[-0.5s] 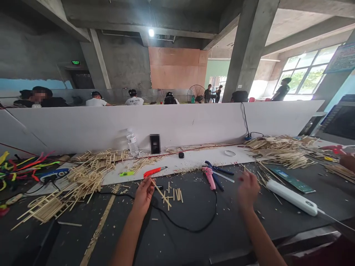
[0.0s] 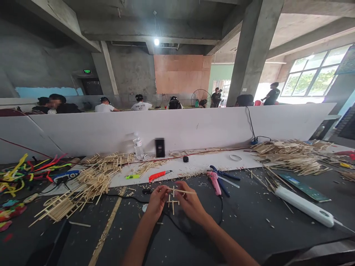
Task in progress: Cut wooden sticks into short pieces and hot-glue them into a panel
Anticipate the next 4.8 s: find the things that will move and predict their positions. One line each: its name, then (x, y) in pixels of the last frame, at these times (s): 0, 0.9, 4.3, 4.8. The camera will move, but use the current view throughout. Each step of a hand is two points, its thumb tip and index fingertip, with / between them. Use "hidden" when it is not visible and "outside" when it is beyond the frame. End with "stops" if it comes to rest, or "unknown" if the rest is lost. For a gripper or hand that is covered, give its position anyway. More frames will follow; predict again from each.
dark blue cutting pliers: (220, 177) (220, 177) (261, 207) (204, 216)
long wooden stick: (181, 191) (192, 176) (177, 184) (179, 185)
left hand: (165, 184)/(166, 182) (174, 202)/(171, 197) (179, 205)/(178, 200) (180, 205)/(179, 199)
right hand: (175, 196)/(175, 186) (184, 186)/(185, 181) (261, 205)/(253, 211) (210, 237)/(213, 232)

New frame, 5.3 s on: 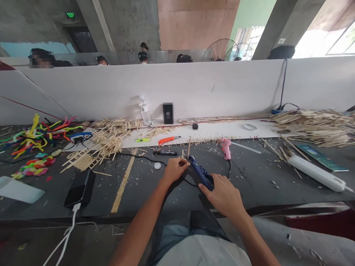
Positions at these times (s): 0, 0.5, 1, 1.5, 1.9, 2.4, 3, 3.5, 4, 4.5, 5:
dark blue cutting pliers: (201, 174) (197, 174) (198, 174) (197, 174) (196, 173) (213, 167) (206, 175) (199, 170) (212, 177) (205, 172) (186, 149)
long wooden stick: (189, 149) (189, 149) (189, 149) (191, 150) (191, 148) (214, 142) (199, 148) (192, 147) (201, 152) (198, 146) (178, 126)
right hand: (203, 183)/(209, 179) (200, 184)/(207, 184) (200, 183)/(207, 183) (200, 184)/(205, 184) (200, 183)/(204, 183) (213, 175)/(214, 171) (209, 183)/(204, 179) (202, 178)/(205, 174) (215, 185)/(222, 191) (213, 181)/(216, 182) (194, 156)/(196, 158)

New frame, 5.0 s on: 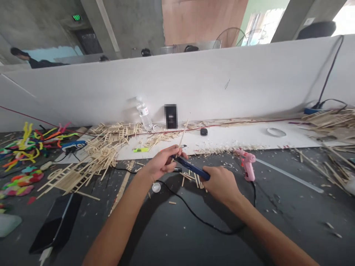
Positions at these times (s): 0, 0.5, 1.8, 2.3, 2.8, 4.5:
dark blue cutting pliers: (192, 168) (197, 142) (202, 143) stops
pink hot glue gun: (247, 162) (247, 162) (246, 158) (244, 163) (242, 170) (219, 184)
short wooden stick piece: hidden hidden (189, 173) (193, 183) (196, 183) (198, 186)
left hand: (180, 148)/(180, 155) (157, 144)/(153, 142) (196, 178)/(193, 170) (196, 184)/(199, 182) (201, 181)/(200, 180) (202, 186)/(199, 182)
right hand: (203, 176)/(206, 179) (201, 147)/(207, 143) (240, 161)/(242, 164) unknown

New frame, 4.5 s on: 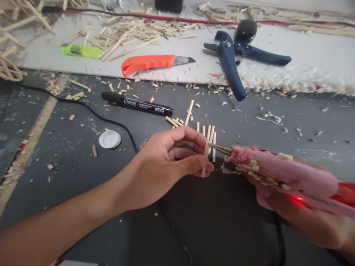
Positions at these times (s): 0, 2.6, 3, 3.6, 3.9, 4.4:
short wooden stick piece: (205, 159) (205, 151) (204, 150) stops
left hand: (216, 162)/(209, 150) (214, 155)/(206, 139) (213, 151)/(207, 137) (210, 149)/(208, 137) stops
right hand: (251, 183)/(230, 158) (256, 187)/(231, 171) (254, 183)/(231, 167) (257, 185)/(232, 178) (256, 185)/(245, 186) unknown

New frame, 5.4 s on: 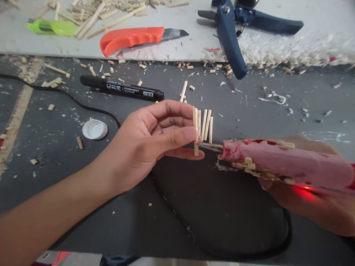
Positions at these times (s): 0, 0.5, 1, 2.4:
left hand: (205, 132)/(200, 119) (204, 132)/(200, 119) (205, 131)/(199, 118) (200, 127)/(201, 118)
right hand: (260, 173)/(226, 164) (262, 175)/(236, 175) (261, 176)/(249, 182) (258, 178)/(258, 182)

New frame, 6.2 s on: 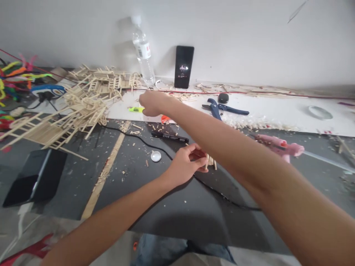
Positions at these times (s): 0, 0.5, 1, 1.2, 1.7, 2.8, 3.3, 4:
neon green lighter: (136, 109) (124, 93) (189, 143) (223, 170) (216, 168) (214, 171) (233, 161) (217, 172)
short wooden stick piece: (207, 161) (204, 158) (200, 148) (200, 147) (202, 151) (205, 153) (205, 153) (207, 157)
left hand: (215, 162)/(207, 156) (211, 155)/(204, 152) (203, 148)/(200, 143) (203, 147)/(199, 142) (205, 151)/(203, 145) (207, 153)/(206, 141) (206, 150)/(206, 143) (205, 152)/(206, 145)
right hand: (147, 113)/(146, 109) (130, 102)/(133, 102) unknown

